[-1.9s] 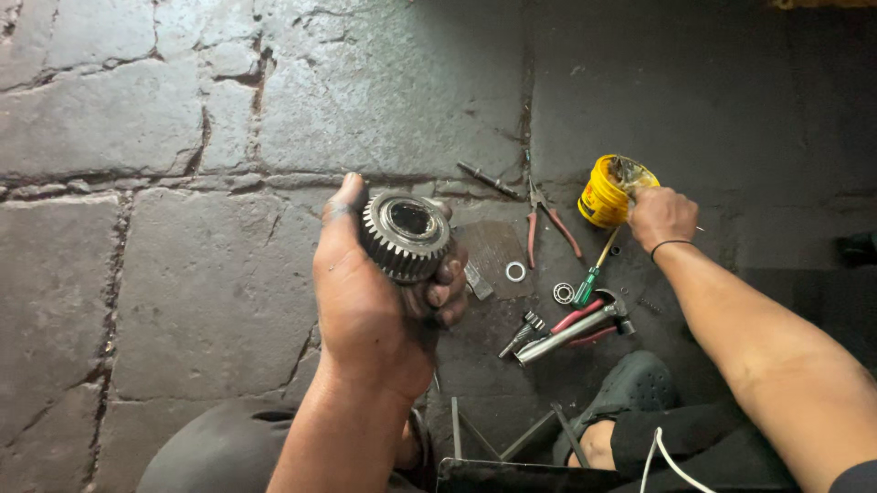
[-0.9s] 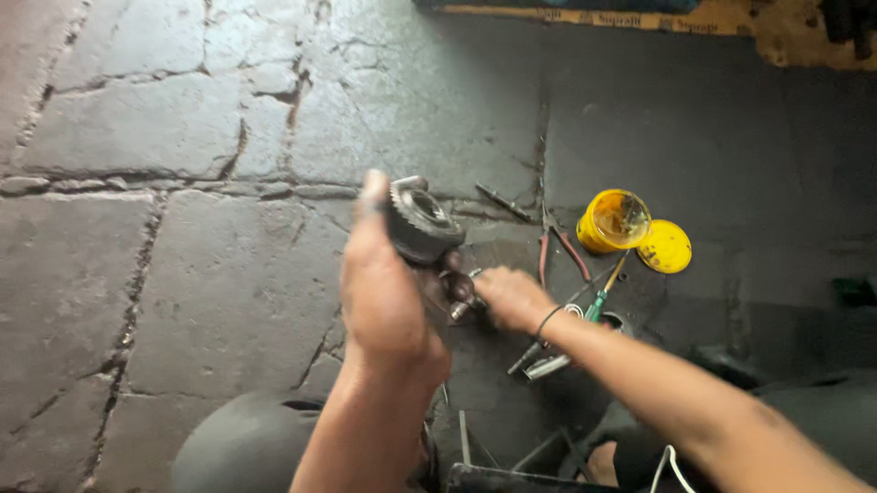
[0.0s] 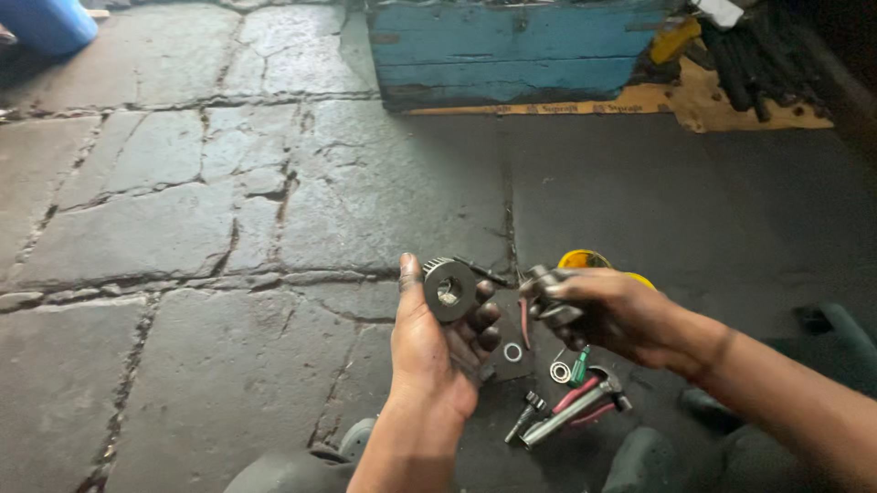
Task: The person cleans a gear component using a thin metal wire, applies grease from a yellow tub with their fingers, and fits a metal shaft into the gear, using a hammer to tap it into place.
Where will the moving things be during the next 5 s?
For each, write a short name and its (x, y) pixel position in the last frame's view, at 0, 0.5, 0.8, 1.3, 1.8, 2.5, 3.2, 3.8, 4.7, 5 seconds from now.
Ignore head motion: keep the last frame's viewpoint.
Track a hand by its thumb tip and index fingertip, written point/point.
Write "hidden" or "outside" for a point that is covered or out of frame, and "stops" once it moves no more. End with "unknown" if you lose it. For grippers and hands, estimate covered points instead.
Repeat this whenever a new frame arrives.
toothed steel gear: (448, 288) (476, 294) (485, 289) (481, 299) (503, 304) (516, 300) (514, 303) (513, 304) (501, 294) (497, 287)
hollow steel sleeve with bearing: (551, 297) (591, 277) (570, 286) (556, 282) (558, 267) (553, 268) (549, 269) (550, 273) (556, 274) (573, 260)
left hand: (399, 261)/(467, 274) (439, 264)/(496, 285) (465, 265)/(489, 281) (441, 270)/(504, 296) (504, 283)/(512, 298) (560, 318)/(514, 288) (563, 332)/(506, 292) (559, 335)/(499, 295) (524, 309)/(504, 281) (459, 271)/(512, 287)
right hand: (552, 287)/(524, 298) (585, 320)/(561, 284) (603, 356)/(557, 303) (588, 358)/(559, 302) (578, 341)/(548, 279) (580, 315)/(551, 266) (588, 312)/(555, 269) (578, 304)/(545, 265) (571, 332)/(554, 275) (601, 291)/(561, 261)

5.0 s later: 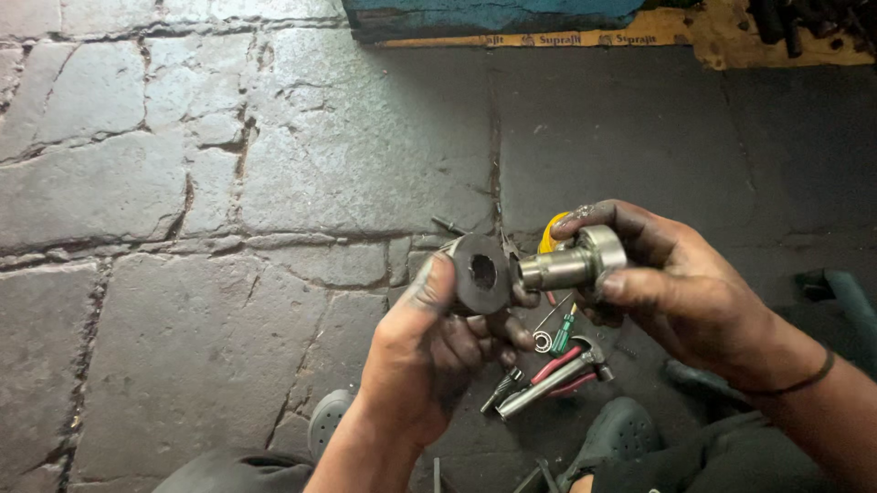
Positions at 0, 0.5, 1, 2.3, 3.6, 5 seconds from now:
toothed steel gear: (480, 274) (483, 296) (493, 303) (492, 319) (491, 280) (508, 290)
hollow steel sleeve with bearing: (577, 263) (594, 249) (573, 272) (526, 294) (539, 279) (510, 287)
left hand: (433, 256)/(499, 271) (517, 325)/(468, 245) (511, 330)/(471, 236) (515, 346)/(494, 219) (507, 312)/(489, 258) (552, 325)/(470, 220)
right hand: (607, 283)/(559, 238) (634, 268)/(572, 216) (600, 307)/(578, 230) (551, 300)/(525, 263) (565, 282)/(517, 244) (559, 245)/(524, 298)

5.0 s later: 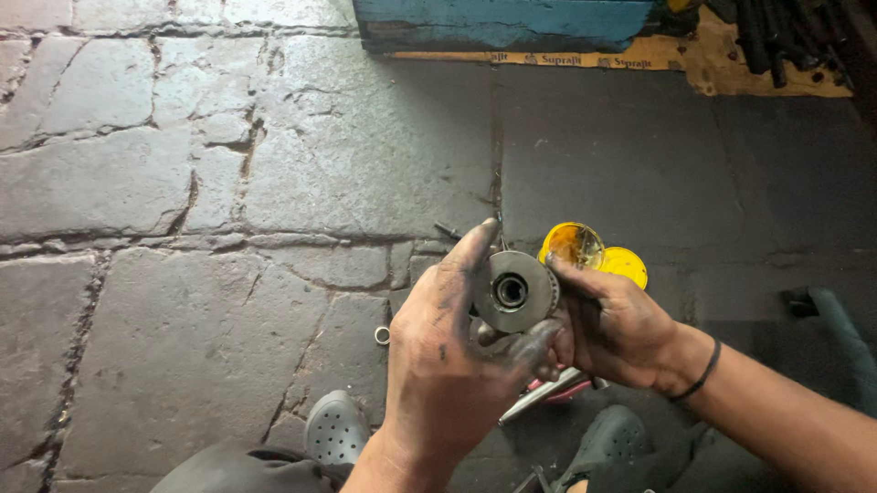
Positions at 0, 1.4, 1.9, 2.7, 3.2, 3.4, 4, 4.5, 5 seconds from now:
toothed steel gear: (515, 292) (476, 279) (460, 280) (459, 283) (488, 320) (490, 328) (425, 306) (442, 291) (460, 295)
hollow steel sleeve with bearing: (513, 290) (528, 289) (507, 279) (506, 279) (533, 303) (534, 309) (561, 274) (533, 292) (506, 316)
left hand: (556, 327)/(481, 223) (470, 272)/(473, 249) (439, 264)/(470, 257) (438, 272)/(466, 272) (494, 273)/(505, 286) (509, 282)/(512, 304) (409, 248)/(434, 280) (415, 259)/(438, 264) (446, 272)/(461, 269)
right hand: (561, 251)/(526, 302) (541, 340)/(520, 270) (588, 229)/(536, 260) (562, 252)/(533, 293) (523, 333)/(516, 291) (534, 345)/(516, 300) (571, 283)/(550, 267) (550, 334)/(524, 274) (512, 365)/(507, 300)

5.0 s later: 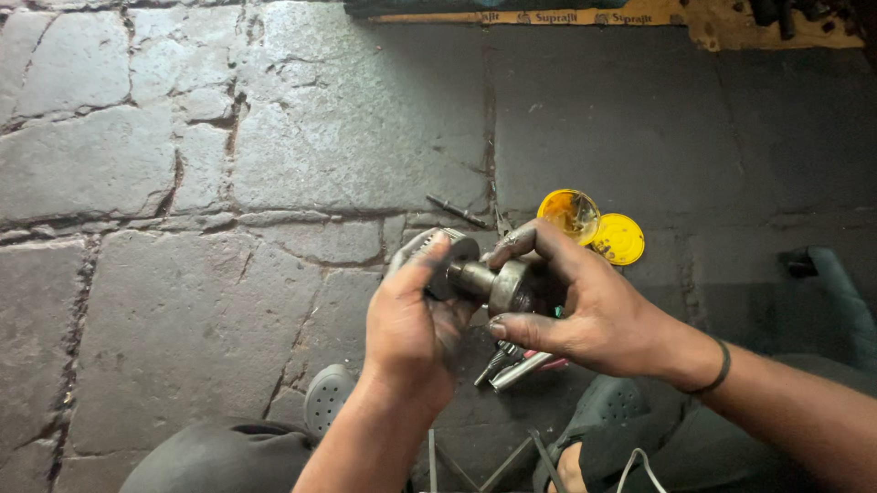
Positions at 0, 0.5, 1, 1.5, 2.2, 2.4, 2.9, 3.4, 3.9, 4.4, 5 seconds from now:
toothed steel gear: (449, 264) (460, 271) (459, 272) (461, 287) (417, 262) (406, 255) (402, 254) (356, 234) (388, 241) stops
hollow steel sleeve with bearing: (496, 283) (500, 284) (498, 287) (475, 292) (426, 280) (417, 273) (439, 274) (403, 247) (428, 254) (433, 258) (435, 260)
splined shaft with small pinion: (495, 363) (495, 363) (495, 363) (503, 351) (507, 344) (485, 338) (496, 331) (515, 253) (515, 264) (488, 279) (487, 279)
left hand: (435, 241)/(450, 238) (443, 245)/(466, 245) (451, 248)/(468, 241) (442, 243)/(474, 252) (378, 229)/(421, 247) (367, 220)/(408, 241) (352, 228)/(407, 217) (313, 215)/(340, 191) (350, 212)/(378, 195) (349, 222)/(377, 191) (358, 226)/(375, 188)
right hand: (501, 332)/(497, 268) (498, 332)/(498, 261) (497, 329)/(495, 268) (457, 326)/(469, 244) (502, 333)/(522, 316) (498, 335)/(511, 320) (494, 323)/(509, 317) (557, 264)/(560, 236) (515, 297)/(529, 246) (501, 301)/(508, 254) (503, 305)/(507, 262)

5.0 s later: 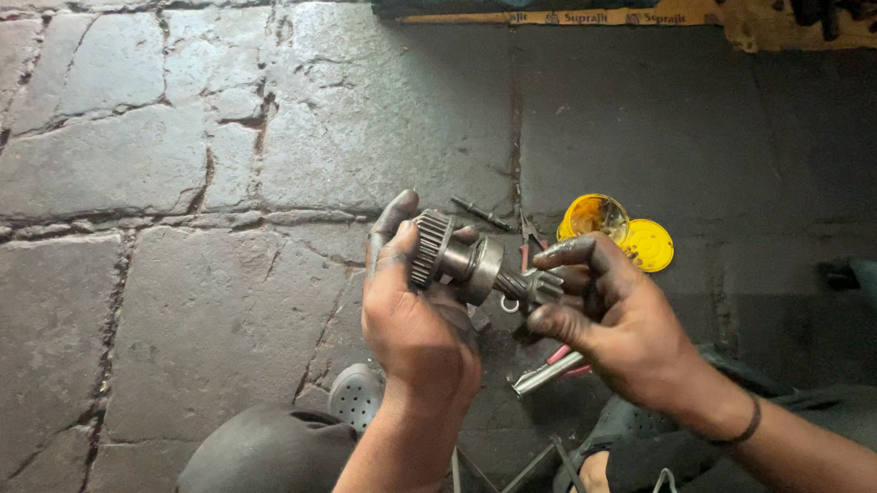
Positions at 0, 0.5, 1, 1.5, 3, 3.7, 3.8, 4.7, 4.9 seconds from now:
toothed steel gear: (430, 249) (461, 256) (477, 241) (500, 245) (468, 270) (456, 264) (442, 259) (449, 241) (456, 240)
hollow steel sleeve with bearing: (473, 267) (506, 278) (525, 263) (545, 269) (500, 277) (466, 262) (449, 257) (478, 236) (482, 233)
splined shaft with small pinion: (523, 286) (525, 291) (545, 270) (560, 277) (528, 283) (477, 263) (458, 258) (504, 233) (508, 229)
claw hammer with steel handle: (556, 367) (556, 367) (556, 367) (556, 367) (556, 367) (556, 367) (556, 367) (580, 285) hidden
left hand: (398, 233)/(413, 194) (432, 238)/(445, 191) (468, 242)/(453, 189) (525, 268)/(487, 174) (440, 221)/(484, 272) (416, 219)/(497, 260) (394, 219)/(481, 256) (405, 201)/(477, 246) (413, 201)/(485, 243)
right hand: (541, 313)/(542, 269) (567, 259)/(507, 290) (571, 277)/(547, 265) (591, 247)/(529, 279) (525, 324)/(541, 261) (565, 221)/(562, 228) (554, 252)/(557, 263) (558, 262)/(563, 275) (603, 238)/(601, 246)

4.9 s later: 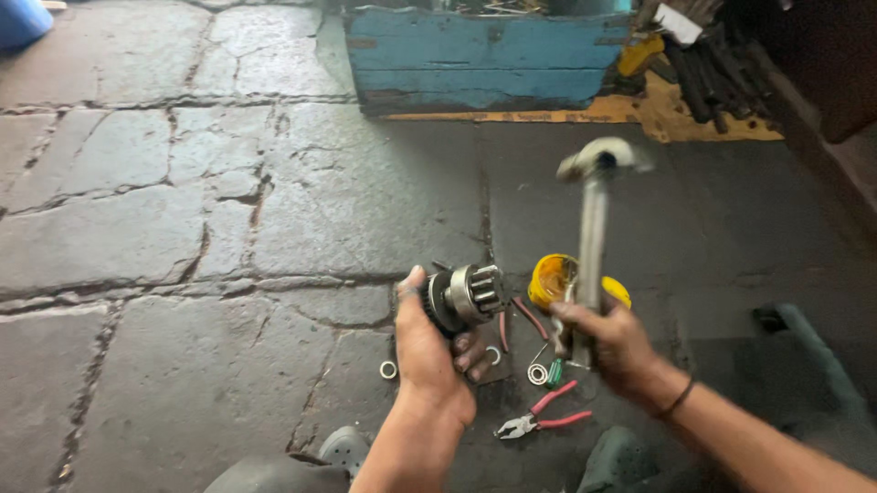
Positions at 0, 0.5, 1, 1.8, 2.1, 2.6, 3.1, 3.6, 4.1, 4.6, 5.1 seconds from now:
toothed steel gear: (441, 303) (430, 310) (437, 310) (438, 300) (423, 304) (424, 305) (423, 305) (430, 302) (426, 302) (445, 292) (475, 301)
hollow steel sleeve with bearing: (462, 296) (443, 303) (448, 305) (446, 294) (432, 299) (432, 300) (432, 298) (438, 296) (436, 294) (471, 290) (505, 303)
splined shaft with small pinion: (482, 290) (457, 295) (462, 299) (461, 288) (447, 293) (447, 294) (445, 290) (455, 291) (453, 289) (482, 288) (521, 306)
claw hammer with steel handle: (593, 240) (677, 228) (626, 231) (638, 235) (665, 228) (657, 241) hidden hidden (619, 262) hidden (621, 219)
left hand: (405, 273)/(465, 304) (398, 286)/(454, 306) (407, 283)/(461, 306) (405, 275)/(454, 306) (391, 278)/(444, 308) (394, 275)/(445, 306) (392, 273)/(440, 308) (402, 267)/(445, 304) (400, 270)/(438, 301) (463, 278)/(472, 293) (512, 308)/(488, 288)
right hand: (559, 298)/(559, 306) (641, 254)/(640, 273) (592, 289)/(593, 288) (546, 323)/(548, 304) (605, 283)/(608, 269) (590, 280)/(591, 279) (564, 304)/(567, 300) (558, 291)/(563, 293) (540, 339)/(542, 338) (548, 311)/(554, 320) (536, 296)/(526, 310)

